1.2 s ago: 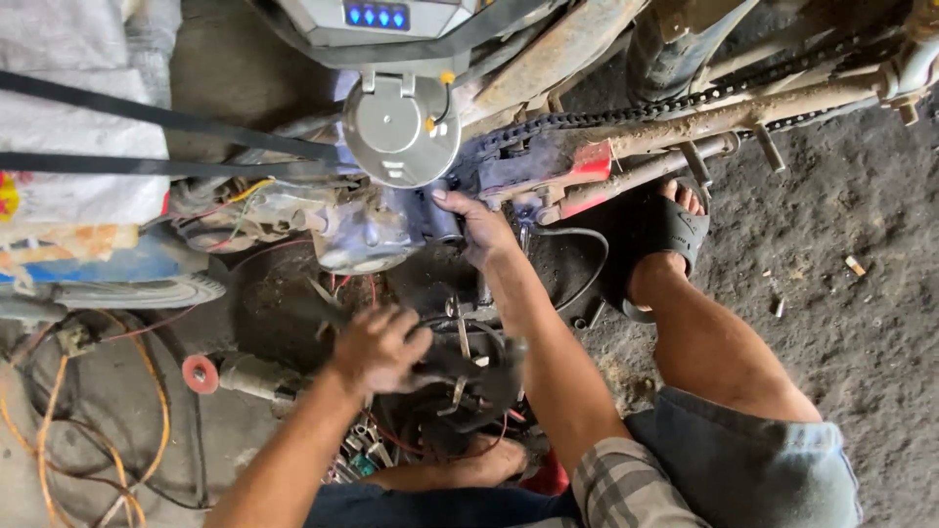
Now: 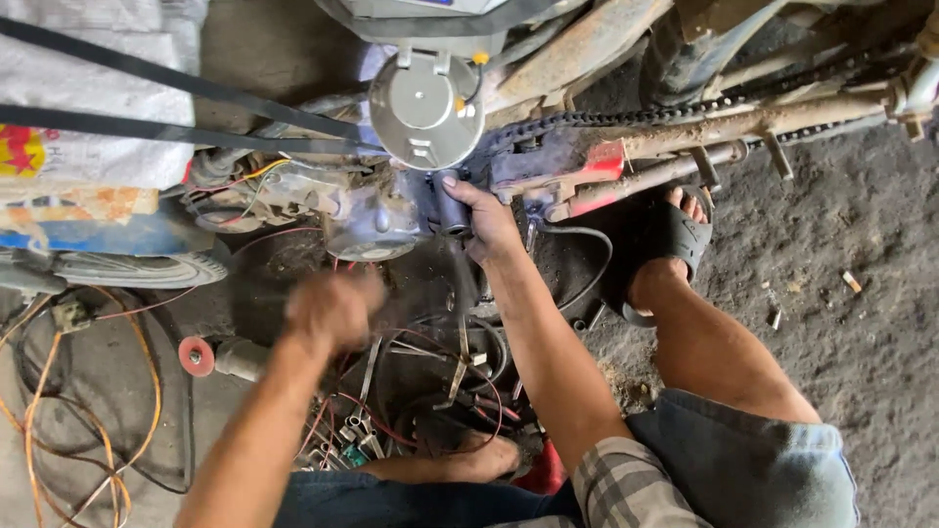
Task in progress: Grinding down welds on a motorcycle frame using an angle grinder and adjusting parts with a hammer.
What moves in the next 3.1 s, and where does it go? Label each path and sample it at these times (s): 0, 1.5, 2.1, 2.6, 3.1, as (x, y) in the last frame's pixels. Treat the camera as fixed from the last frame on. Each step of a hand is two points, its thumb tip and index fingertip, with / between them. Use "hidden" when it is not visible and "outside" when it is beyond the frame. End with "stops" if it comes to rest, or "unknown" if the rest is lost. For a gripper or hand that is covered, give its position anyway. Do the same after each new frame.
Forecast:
hammer: (428, 296) (471, 338) (459, 371) (435, 317) (418, 310)
short dark metal tube: (449, 204) (445, 204) (450, 227) (446, 200) (450, 205)
left hand: (401, 323)/(371, 307) (421, 314)/(405, 309) (446, 384)/(425, 361) (424, 339)/(398, 322) (409, 329)/(378, 290)
right hand: (440, 183)/(445, 184) (448, 190)/(446, 189) (450, 219)/(447, 220) (450, 191)/(451, 192) (454, 192)/(447, 196)

